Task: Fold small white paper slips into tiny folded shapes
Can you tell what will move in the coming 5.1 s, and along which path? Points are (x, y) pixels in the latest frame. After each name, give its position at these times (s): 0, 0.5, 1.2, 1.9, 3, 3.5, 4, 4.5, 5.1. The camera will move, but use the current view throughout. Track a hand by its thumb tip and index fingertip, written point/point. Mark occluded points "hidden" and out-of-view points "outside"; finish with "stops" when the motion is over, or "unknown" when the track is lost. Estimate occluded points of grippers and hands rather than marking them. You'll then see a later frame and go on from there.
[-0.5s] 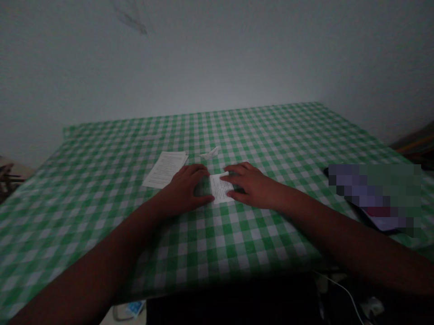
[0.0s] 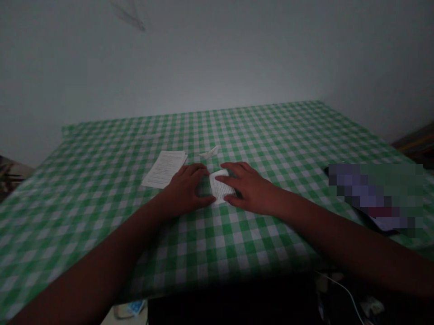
right hand: (227, 199)/(216, 180) (227, 199)/(218, 184) (227, 196)/(217, 185) (232, 190)/(223, 180) (230, 207)/(222, 187) (231, 207)/(222, 189) (229, 206)/(221, 189) (226, 198)/(217, 190) (228, 196)/(219, 184)

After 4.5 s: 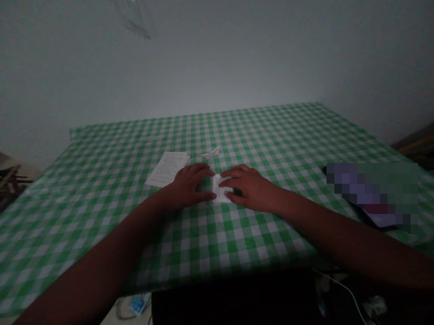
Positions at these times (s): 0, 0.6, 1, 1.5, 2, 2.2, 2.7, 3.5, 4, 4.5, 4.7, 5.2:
small folded printed paper slip: (223, 188) (223, 187) (225, 185) (227, 185) (226, 185) (223, 177) (223, 175) (227, 185) (227, 186) (227, 187) (228, 188) (225, 194)
left hand: (214, 197)/(214, 177) (214, 198)/(214, 176) (217, 198)/(214, 177) (218, 196)/(216, 177) (222, 197)/(216, 172) (214, 180)/(208, 162) (209, 182)/(211, 166) (217, 186)/(212, 166) (217, 187)/(215, 171) (217, 188)/(218, 175) (217, 190)/(220, 179) (221, 188)/(220, 187)
right hand: (227, 196)/(219, 188) (229, 193)/(221, 183) (230, 186)/(230, 174) (232, 186)/(232, 173) (232, 185)/(233, 175) (231, 180)/(234, 169) (226, 188)/(223, 162) (227, 178)/(231, 180) (227, 177)/(231, 181) (226, 178)/(230, 181) (226, 178)/(230, 182) (224, 185)/(228, 189)

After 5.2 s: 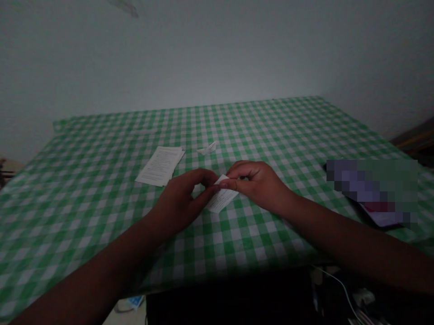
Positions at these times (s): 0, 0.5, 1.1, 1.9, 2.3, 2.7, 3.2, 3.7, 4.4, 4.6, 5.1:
small folded printed paper slip: (222, 193) (222, 196) (222, 197) (215, 187) (213, 173) (223, 172) (220, 171) (218, 188) (217, 194) stops
left hand: (217, 186)/(216, 186) (217, 187)/(217, 186) (218, 188)/(218, 187) (209, 174)/(212, 172) (208, 163)/(209, 162) (218, 161)/(218, 159) (213, 161)/(214, 160) (209, 179)/(210, 170) (209, 186)/(209, 179) (209, 189)/(212, 182) (207, 202)/(211, 183)
right hand: (220, 183)/(225, 187) (221, 183)/(224, 186) (221, 182)/(223, 187) (226, 174)/(222, 170) (223, 182)/(216, 174) (221, 191)/(214, 174) (224, 194)/(214, 177) (222, 207)/(211, 191) (222, 212)/(211, 197) (220, 216)/(211, 197) (221, 205)/(212, 198)

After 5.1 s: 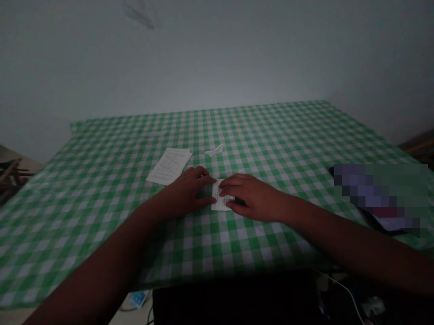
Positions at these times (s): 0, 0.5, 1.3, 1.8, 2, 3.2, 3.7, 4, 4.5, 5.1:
left hand: (214, 202)/(218, 184) (213, 202)/(218, 185) (214, 204)/(218, 186) (218, 206)/(220, 187) (220, 207)/(220, 187) (219, 207)/(219, 187) (219, 206)/(219, 187) (220, 207)/(220, 186) (225, 207)/(220, 186) (225, 207)/(221, 185)
right hand: (228, 205)/(218, 199) (231, 195)/(224, 191) (230, 189)/(225, 184) (233, 180)/(228, 180) (232, 181)/(226, 180) (237, 191)/(232, 182) (243, 202)/(248, 196) (237, 195)/(245, 193) (245, 205)/(249, 202) (236, 185)/(241, 185)

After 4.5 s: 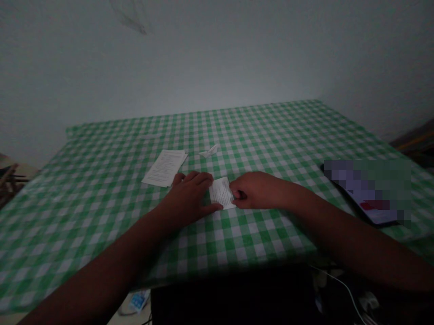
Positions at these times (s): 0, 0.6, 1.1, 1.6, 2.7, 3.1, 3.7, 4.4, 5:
left hand: (220, 207)/(215, 186) (220, 207)/(216, 185) (220, 207)/(216, 184) (214, 205)/(226, 194) (226, 214)/(228, 198) (224, 214)/(227, 191) stops
right hand: (239, 204)/(244, 201) (231, 184)/(236, 185) (230, 174)/(233, 175) (236, 189)/(235, 190) (231, 193)/(232, 194) (231, 190)/(233, 192) (230, 190)/(232, 190) (231, 186)/(234, 186) (233, 180)/(236, 182)

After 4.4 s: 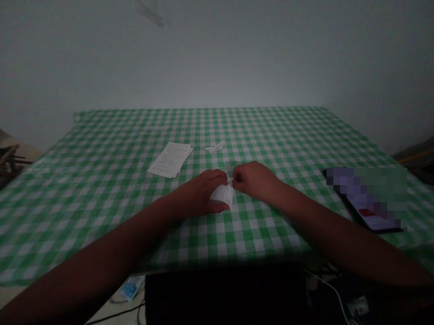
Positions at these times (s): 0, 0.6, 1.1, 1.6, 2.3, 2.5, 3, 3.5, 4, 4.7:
right hand: (234, 183)/(236, 184) (236, 177)/(238, 179) (234, 188)/(237, 192) (230, 200)/(233, 202) (230, 203)/(235, 206) (230, 206)/(236, 211) (232, 208)/(237, 211) (234, 192)/(236, 193) (235, 181)/(237, 182) (234, 178)/(235, 179)

